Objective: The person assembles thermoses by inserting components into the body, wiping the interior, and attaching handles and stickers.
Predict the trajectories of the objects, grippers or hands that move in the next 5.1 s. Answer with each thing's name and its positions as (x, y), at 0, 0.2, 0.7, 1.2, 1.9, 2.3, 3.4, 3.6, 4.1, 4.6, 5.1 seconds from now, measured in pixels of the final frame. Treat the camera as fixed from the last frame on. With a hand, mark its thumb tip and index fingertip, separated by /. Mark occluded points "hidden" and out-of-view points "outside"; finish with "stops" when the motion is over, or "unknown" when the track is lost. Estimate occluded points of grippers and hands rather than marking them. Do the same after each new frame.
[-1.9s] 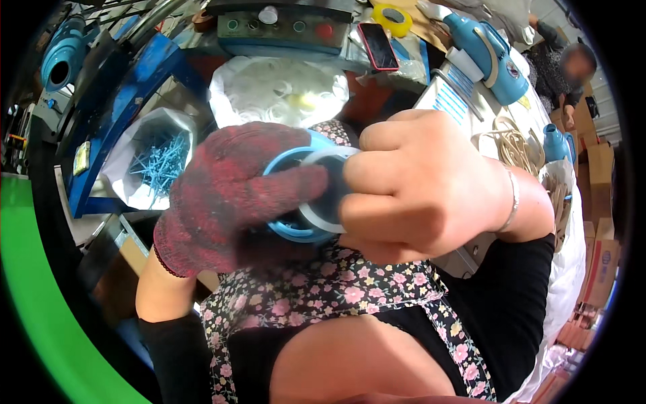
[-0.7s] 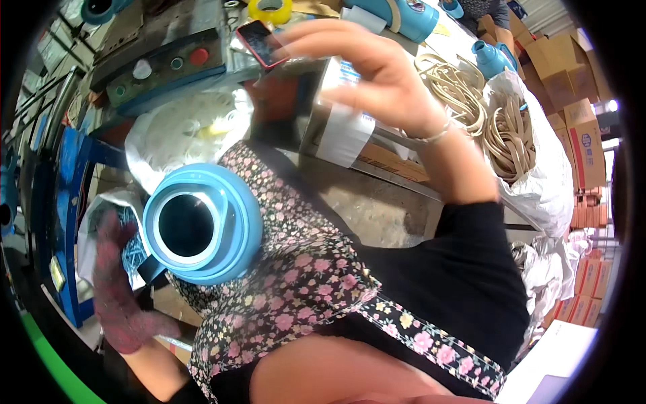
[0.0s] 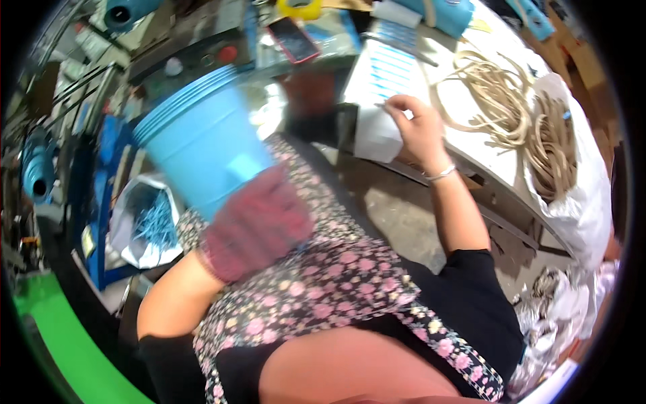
blue thermos body: (207, 146) (213, 150) (138, 209) (115, 99) (33, 175) (35, 216) stops
blue thermos body: (38, 167) (38, 167) (38, 167) (35, 192) (120, 295) (90, 300) (321, 34) (188, 14) outside outside outside
blue thermos body: (129, 12) (129, 12) (129, 12) (129, 12) (129, 12) (129, 12) (73, 81) (101, 221) (163, 247) (160, 228) (206, 227)
small blue and white sticker: (384, 104) (257, 137) hidden hidden hidden hidden hidden hidden hidden hidden hidden
left hand: (292, 221)/(295, 219) (301, 221)/(304, 219) (134, 181)/(115, 165) (64, 204)/(58, 209) (163, 358)/(155, 364) (114, 337)/(105, 337) (84, 177)/(77, 162) (94, 305)/(92, 290) (129, 313)/(121, 308) (114, 210)/(104, 193) (173, 265)/(155, 249)
right hand: (386, 113)/(386, 103) (273, 123)/(245, 51) (234, 209)/(193, 161) (163, 78)/(170, 67) (35, 171)/(45, 167) (38, 224)/(33, 197) (420, 108)/(405, 82) (283, 54)/(270, 53) outside/(135, 7) (373, 81)/(371, 77) (431, 54)/(428, 49)

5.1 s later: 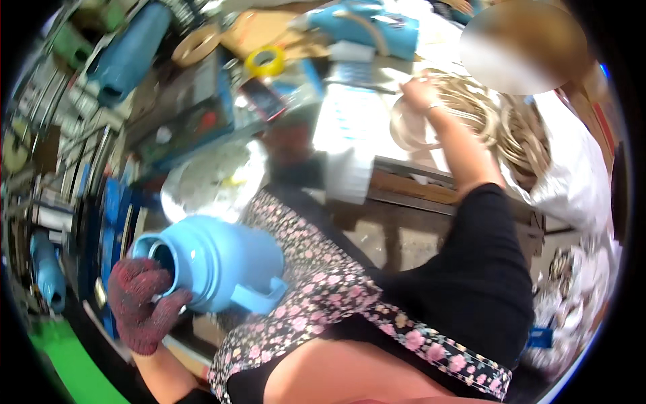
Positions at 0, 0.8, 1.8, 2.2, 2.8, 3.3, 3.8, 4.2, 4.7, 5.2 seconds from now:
blue thermos body: (214, 265) (179, 249) (212, 255) (414, 56) (439, 17) stops
blue thermos body: hidden hidden hidden hidden (241, 403) (232, 402) (165, 173) (127, 284) (214, 277) (184, 250)
beige curved handle: (406, 126) (134, 149) (187, 111) hidden hidden hidden hidden (452, 26) stops
yellow-handled knife: (232, 182) (232, 182) (232, 182) (232, 182) (232, 182) (232, 182) (232, 182) (250, 153) (220, 156) (255, 197)
blue plastic sprue: hidden hidden hidden hidden hidden hidden hidden hidden (226, 235) (255, 201)
left hand: (186, 300)/(170, 285) (202, 297)/(180, 263) (176, 231)/(172, 217) (142, 265)/(135, 253) (215, 352)/(213, 351) (215, 376)/(215, 379) (140, 308)/(124, 300) (122, 334)/(117, 324) (183, 312)/(175, 297) (216, 286)/(200, 272)
right hand: (400, 89)/(397, 84) (179, 189)/(182, 185) (231, 279)/(184, 188) (480, 95)/(476, 80) (287, 193)/(274, 184) (330, 131)/(321, 124) (217, 192)/(219, 174) (258, 159)/(255, 158) (229, 146)/(220, 144) (263, 193)/(260, 188)

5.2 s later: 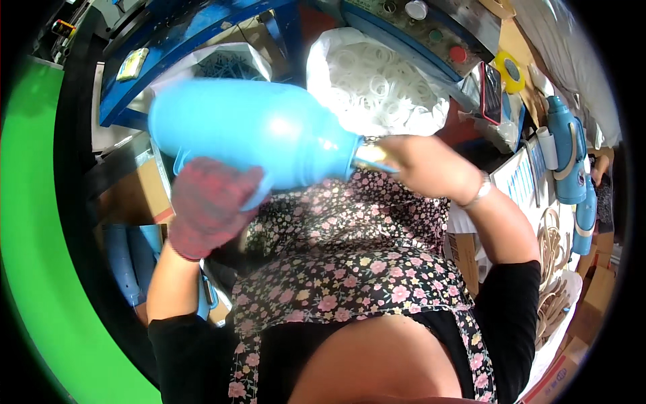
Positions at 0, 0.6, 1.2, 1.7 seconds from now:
blue thermos body: (252, 133) (234, 90) (129, 91) (374, 199)
yellow-handled knife: (369, 155) (375, 95) (416, 101) (416, 101)
blue plastic sprue: (376, 167) (295, 88) hidden hidden
white plastic ring: hidden hidden (365, 111) (397, 99)
left hand: (247, 197)/(247, 172) (201, 144)/(190, 122) (108, 166)/(86, 152) (310, 233)/(312, 156)
right hand: (385, 165)/(383, 153) (395, 102)/(380, 85) (369, 109)/(372, 106) (411, 124)/(405, 116)

